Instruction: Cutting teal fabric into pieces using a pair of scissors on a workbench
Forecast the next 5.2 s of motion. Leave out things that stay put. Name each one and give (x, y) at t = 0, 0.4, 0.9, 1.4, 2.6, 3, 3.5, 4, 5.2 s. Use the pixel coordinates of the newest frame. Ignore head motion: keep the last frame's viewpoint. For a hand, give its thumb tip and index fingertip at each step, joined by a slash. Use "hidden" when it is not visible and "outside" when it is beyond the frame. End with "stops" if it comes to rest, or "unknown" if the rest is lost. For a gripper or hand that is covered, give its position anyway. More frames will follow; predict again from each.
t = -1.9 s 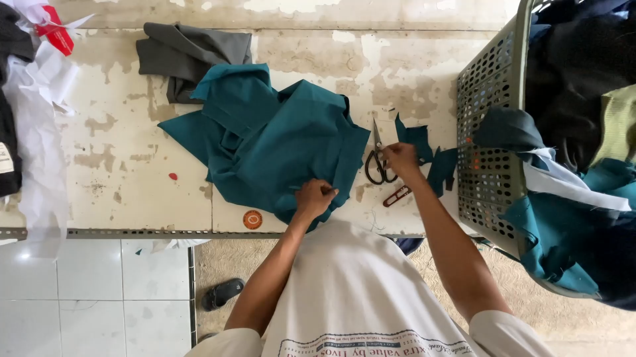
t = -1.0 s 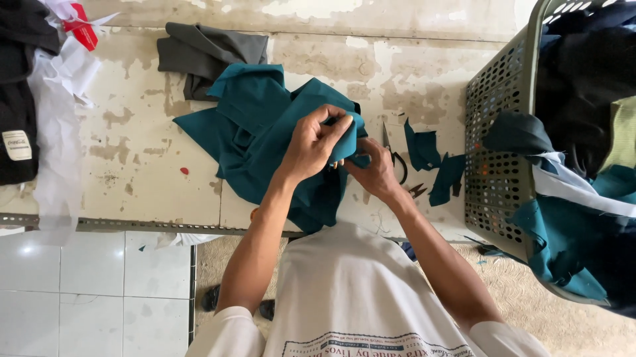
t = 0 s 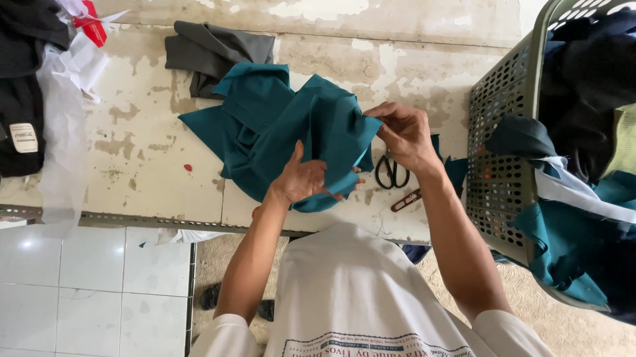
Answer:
large teal fabric: (288, 134) (284, 135) (280, 135) (282, 116) (295, 131) (289, 129) (280, 135) stops
black-handled scissors: (391, 164) (391, 164) (391, 164) (391, 164) (391, 164) (391, 164) (391, 164) (381, 152) (327, 175)
left hand: (298, 136)/(335, 168) (336, 136)/(343, 143) (321, 108)/(320, 133) (354, 167)/(353, 165) (282, 112)/(323, 108) (307, 120)/(309, 124) (297, 124)/(302, 120) (307, 128)/(302, 119) (305, 127)/(303, 122)
right hand: (367, 123)/(365, 115) (379, 115)/(377, 107) (378, 152)/(378, 154) (348, 169)/(342, 128) (369, 87)/(373, 91) (360, 112)/(364, 112) (392, 140)/(402, 141) (380, 171)/(393, 168) (334, 186)/(326, 200)

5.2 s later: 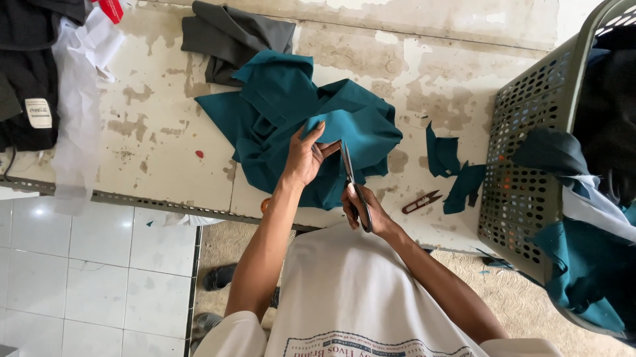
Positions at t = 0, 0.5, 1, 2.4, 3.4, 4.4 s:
black-handled scissors: (353, 184) (354, 184) (351, 181) (351, 178) (350, 173) (349, 167)
left hand: (324, 122)/(323, 117) (325, 125)/(326, 121) (325, 128)/(326, 124) (327, 132)/(329, 126) (326, 132)/(330, 124) (334, 136)/(336, 140)
right hand: (350, 185)/(340, 199) (350, 183)/(341, 198) (346, 177)/(340, 194) (347, 171)/(343, 195) (346, 172)/(348, 197) (349, 164)/(351, 193)

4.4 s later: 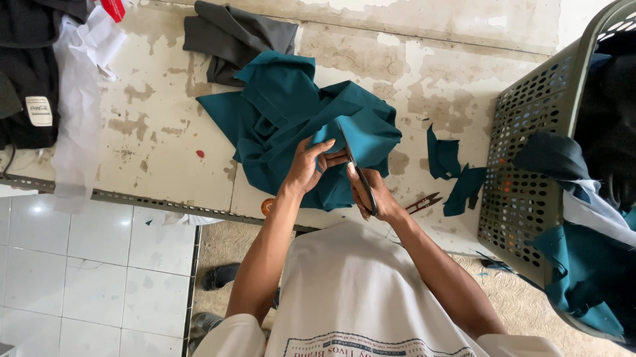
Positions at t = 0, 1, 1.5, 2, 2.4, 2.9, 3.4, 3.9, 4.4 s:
black-handled scissors: (356, 170) (357, 168) (358, 172) (359, 172) (359, 171) (359, 172) (360, 171) (359, 171) (369, 169)
left hand: (336, 137)/(338, 141) (321, 137)/(328, 120) (342, 147)/(342, 138) (355, 152)/(349, 145) (350, 153)/(346, 147) (348, 156)/(342, 150) (350, 159)/(344, 151) (348, 160)/(344, 151) (333, 157)/(333, 142)
right hand: (351, 165)/(353, 194) (349, 164)/(354, 195) (350, 168)/(355, 199) (353, 172)/(357, 199) (351, 169)/(359, 202) (350, 171)/(362, 201) (351, 167)/(361, 199) (348, 170)/(361, 199) (364, 170)/(360, 194)

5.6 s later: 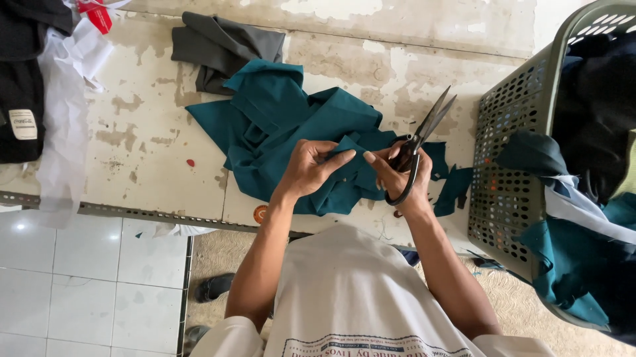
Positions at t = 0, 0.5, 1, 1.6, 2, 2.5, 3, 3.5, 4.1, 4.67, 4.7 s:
black-handled scissors: (414, 146) (429, 147) (437, 147) (441, 149) (459, 146) (470, 155) (471, 157) (457, 155) (476, 150) (478, 167) (477, 170)
small teal fabric piece: (348, 150) (357, 147) (359, 149) (367, 149) (353, 144) (359, 145) (376, 153) (379, 158) (372, 155) (365, 149) (365, 149)
left hand: (349, 154)/(347, 161) (355, 150)/(353, 162) (371, 150)/(366, 158) (369, 150)/(367, 159) (359, 140)/(354, 153) (366, 146)/(361, 143) (382, 155)/(375, 156) (391, 160)/(382, 173) (377, 156)/(371, 168) (373, 150)/(368, 148) (373, 151)/(368, 148)
right hand: (369, 154)/(390, 158) (381, 151)/(402, 156) (386, 152)/(409, 157) (389, 148)/(412, 153) (408, 142)/(432, 150) (460, 160)/(469, 161) (426, 151)/(441, 168) (401, 149)/(426, 158) (423, 143)/(447, 157) (450, 167)/(462, 176) (450, 170)/(461, 178)

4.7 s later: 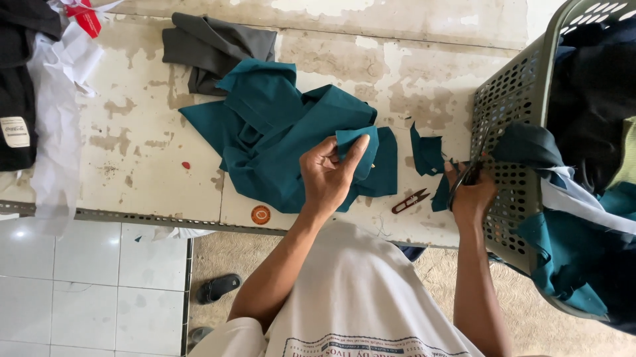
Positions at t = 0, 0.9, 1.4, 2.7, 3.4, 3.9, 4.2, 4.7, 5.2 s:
black-handled scissors: (472, 164) (400, 196) (403, 195) stops
small teal fabric piece: (358, 147) (385, 155) (387, 155) (386, 153) (386, 151) (384, 151) (386, 150) (389, 154) (389, 155)
left hand: (367, 148)/(362, 145) (393, 147)/(385, 142) (396, 148)/(389, 141) (395, 148)/(387, 139) (395, 146)/(386, 139) (393, 144)/(385, 138) (393, 144)/(387, 138) (396, 147)/(389, 145) (398, 148)/(391, 147)
right hand: (445, 164)/(457, 172) (393, 205)/(375, 222) (396, 201)/(377, 220) (393, 199)/(380, 219) (390, 200)/(380, 219) (387, 200)/(380, 218) (396, 200)/(381, 219) stops

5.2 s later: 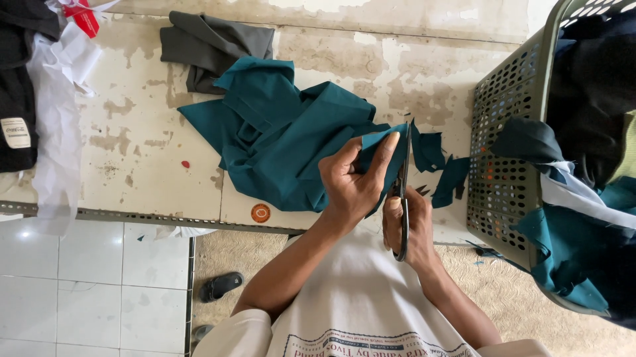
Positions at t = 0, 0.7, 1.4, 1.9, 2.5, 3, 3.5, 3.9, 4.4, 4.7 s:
black-handled scissors: (402, 187) (402, 186) (408, 186) (411, 182) (428, 169) (416, 157) (418, 182) (427, 173) (425, 145) (406, 163)
small teal fabric piece: (386, 151) (385, 150) (384, 150) (371, 143) (363, 133) (358, 130) (338, 112) (346, 118) (362, 135) (366, 168)
left hand: (394, 144)/(387, 143) (395, 145)/(386, 143) (394, 143)/(386, 150) (362, 122)/(363, 157) (344, 118)/(361, 122) (337, 117)/(354, 121) (319, 94)/(341, 101) (324, 100)/(343, 101) (351, 129)/(357, 136) (350, 178)/(361, 170)
right hand: (393, 195)/(380, 213) (390, 192)/(382, 213) (403, 201)/(382, 210) (402, 185)/(385, 211) (385, 173)/(403, 184) (369, 176)/(395, 175) (376, 203)/(400, 198) (393, 183)/(412, 189) (377, 157)/(402, 159) (378, 191)/(397, 181)

